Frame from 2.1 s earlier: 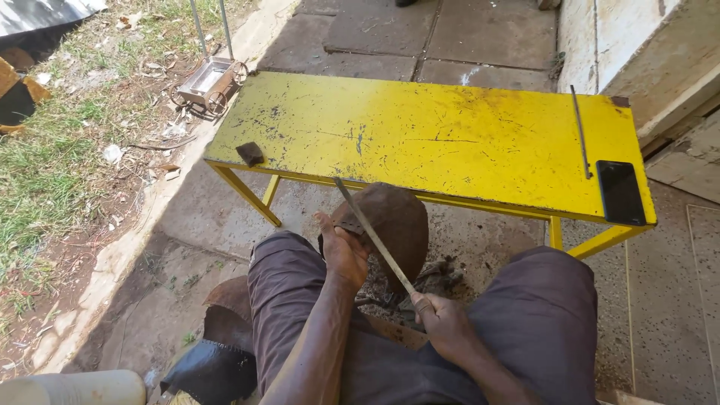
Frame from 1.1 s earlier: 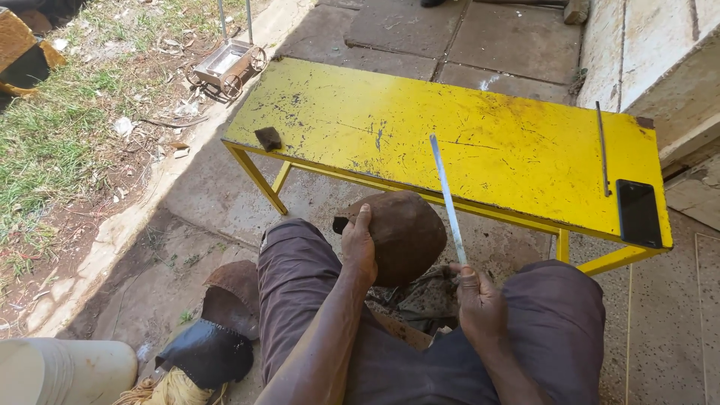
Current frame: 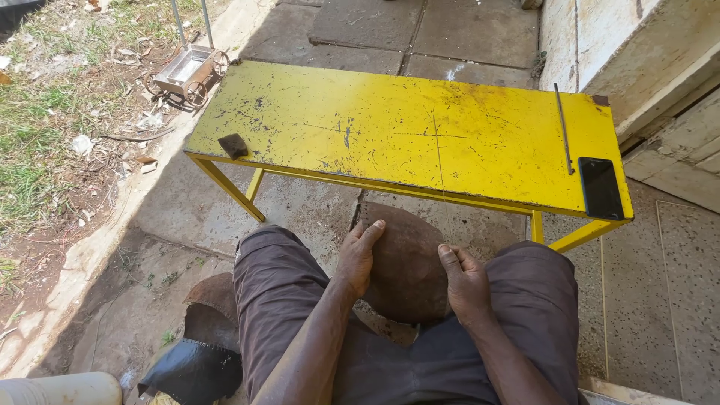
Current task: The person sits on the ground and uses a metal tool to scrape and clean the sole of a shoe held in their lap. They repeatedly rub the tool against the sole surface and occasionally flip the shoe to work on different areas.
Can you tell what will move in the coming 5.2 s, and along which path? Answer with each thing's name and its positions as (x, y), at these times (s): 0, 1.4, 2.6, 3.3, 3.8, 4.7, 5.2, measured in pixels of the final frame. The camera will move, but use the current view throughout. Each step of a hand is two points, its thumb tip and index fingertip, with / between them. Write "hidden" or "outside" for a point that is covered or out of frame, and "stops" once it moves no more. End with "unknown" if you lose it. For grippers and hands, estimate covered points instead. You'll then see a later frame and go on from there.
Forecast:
dark curved shoe sole with punched edge holes: (405, 263) (394, 246) (392, 228) (392, 225) (392, 230) (395, 224) (398, 220)
flat metal hacksaw blade: (440, 180) (477, 180) stops
left hand: (384, 221)/(386, 217) (381, 227)/(382, 225) (355, 222)/(356, 209) (358, 224)/(362, 218) (354, 224)/(363, 216) (364, 213)/(366, 207) (362, 212)/(363, 205)
right hand: (450, 248)/(438, 252) (463, 226)/(489, 208) (435, 242)/(432, 234) (431, 247)/(429, 240) (435, 246)/(433, 239) (437, 245)/(436, 238) (435, 239)/(436, 239)

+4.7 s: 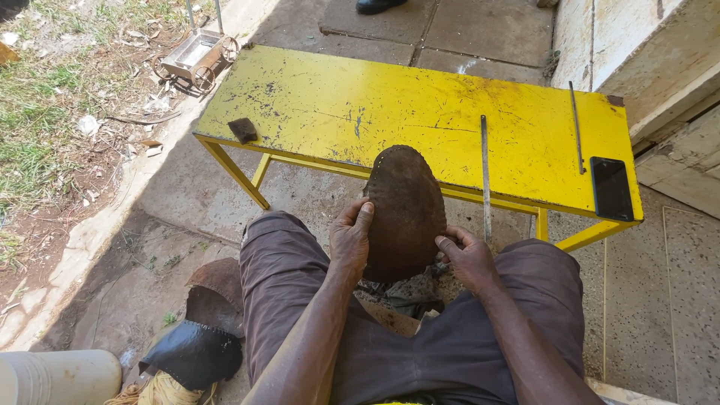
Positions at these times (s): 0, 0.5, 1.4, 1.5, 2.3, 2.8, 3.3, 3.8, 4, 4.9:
dark curved shoe sole with punched edge holes: (403, 216) (407, 211) (410, 215) (410, 215) (410, 218) (410, 223) (413, 215) (414, 221) (409, 219) (409, 231)
left hand: (374, 203)/(375, 197) (371, 202)/(373, 195) (371, 204)/(374, 198) (374, 204)/(377, 197) (370, 215)/(376, 198) (370, 215)/(374, 204) (371, 233)/(376, 206) (383, 230)/(387, 204) (371, 230)/(377, 203) (373, 229)/(371, 214)
right hand: (445, 239)/(443, 232) (443, 232)/(443, 232) (446, 232)/(445, 237) (446, 232)/(445, 238) (446, 231)/(444, 235) (449, 232)/(447, 235) (449, 228)/(447, 229) (448, 228)/(459, 221) (449, 229)/(455, 218) (452, 235)/(452, 221)

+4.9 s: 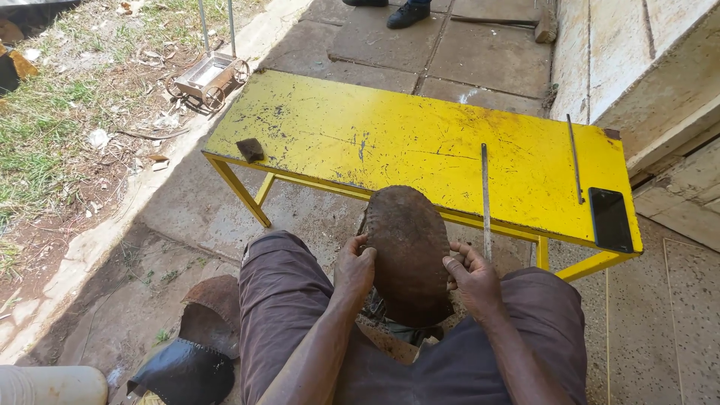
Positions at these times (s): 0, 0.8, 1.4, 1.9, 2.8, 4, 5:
right hand: (452, 260)/(452, 246) (453, 260)/(453, 244) (456, 268)/(453, 244) (456, 269)/(453, 243) (584, 214)/(615, 206) (587, 213)/(624, 214) (440, 256)/(440, 249)

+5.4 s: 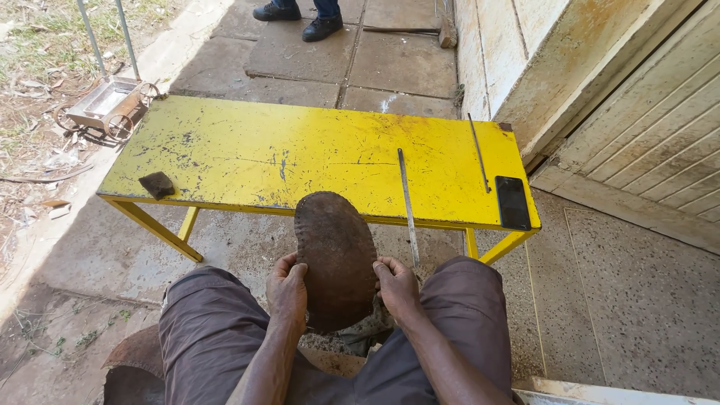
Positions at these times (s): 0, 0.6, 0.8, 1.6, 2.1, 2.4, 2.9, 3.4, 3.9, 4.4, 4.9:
dark curved shoe sole with punched edge holes: (335, 262) (336, 259) (337, 250) (342, 257) (341, 258) (338, 265) (339, 262) (344, 255) (297, 248) (259, 245) (259, 243)
left hand: (302, 266)/(305, 252) (311, 262)/(304, 253) (314, 265)/(306, 253) (325, 267)/(318, 252) (312, 262)/(317, 252) (306, 262)/(310, 255) (297, 263)/(297, 254) (351, 305)/(308, 259) (278, 263)/(278, 251) (225, 258)/(222, 261) (229, 257)/(226, 258)
right hand: (376, 265)/(378, 257) (373, 267)/(374, 261) (373, 270)/(372, 262) (374, 262)/(381, 253) (374, 262)/(382, 254) (376, 261)/(381, 253) (376, 265)/(379, 255) (354, 273)/(357, 258) (306, 294)/(302, 275) (407, 261)/(415, 247) (414, 259)/(413, 245)

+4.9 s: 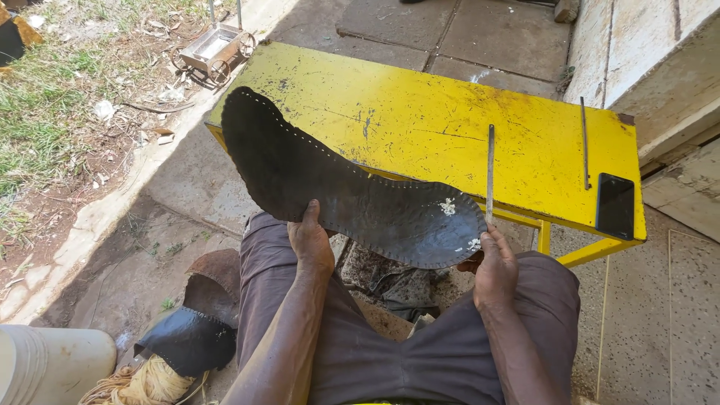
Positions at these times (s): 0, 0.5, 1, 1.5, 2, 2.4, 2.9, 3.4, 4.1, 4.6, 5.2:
dark curved shoe sole with punched edge holes: (338, 191) (369, 174) (393, 154) (402, 146) (409, 143) (408, 139) (411, 138) (412, 136) (416, 128) (410, 132) (417, 132)
flat metal hacksaw blade: (491, 183) (491, 183) (491, 183) (491, 183) (492, 180) (492, 194) (443, 218) (431, 228) (428, 236) (426, 279) (435, 287)
left hand: (308, 199)/(305, 199) (333, 190)/(323, 169) (402, 226)/(367, 203) (414, 238)/(413, 238) (396, 240)/(394, 227) (395, 236)/(387, 221) (390, 233)/(371, 214) (387, 228)/(380, 209) (383, 220)/(378, 205) stops
right hand: (488, 239)/(488, 226) (453, 260)/(452, 237) (431, 258)/(432, 243) (404, 253)/(404, 244) (483, 196)/(504, 191) (483, 212)/(496, 189) (445, 242)/(447, 225) (434, 236)/(429, 228) (433, 233)/(422, 239) (409, 238)/(403, 217) (413, 245)/(405, 222)

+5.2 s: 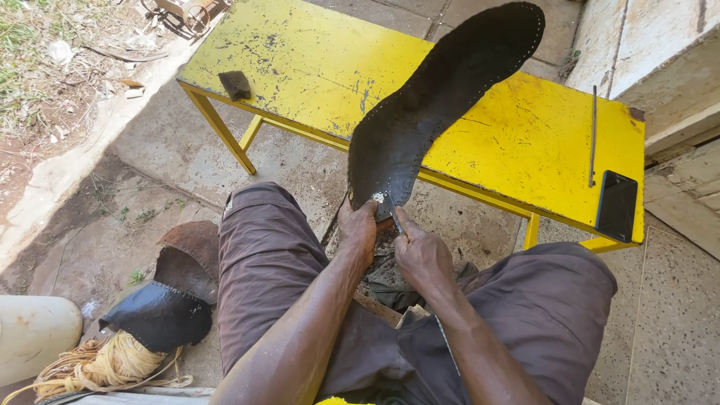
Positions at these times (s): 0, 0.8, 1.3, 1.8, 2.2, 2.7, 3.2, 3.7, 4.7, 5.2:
dark curved shoe sole with punched edge holes: (419, 113) (429, 115) (431, 115) (434, 118) (443, 120) (448, 122) (450, 125) (449, 122) (465, 126) (465, 128)
left hand: (376, 204)/(368, 191) (384, 217)/(372, 190) (386, 218)/(376, 194) (391, 219)/(381, 196) (391, 221)/(379, 195) (394, 221)/(381, 197) (390, 223)/(375, 197) (397, 218)/(389, 205) (403, 218)/(400, 215) (402, 217)/(400, 217)
right hand: (407, 238)/(399, 212) (407, 233)/(400, 205) (403, 232)/(401, 210) (407, 228)/(406, 206) (409, 231)/(408, 209) (415, 230)/(414, 208) (412, 245)/(405, 217) (416, 239)/(413, 211) (417, 234)/(411, 209) (426, 233)/(419, 208)

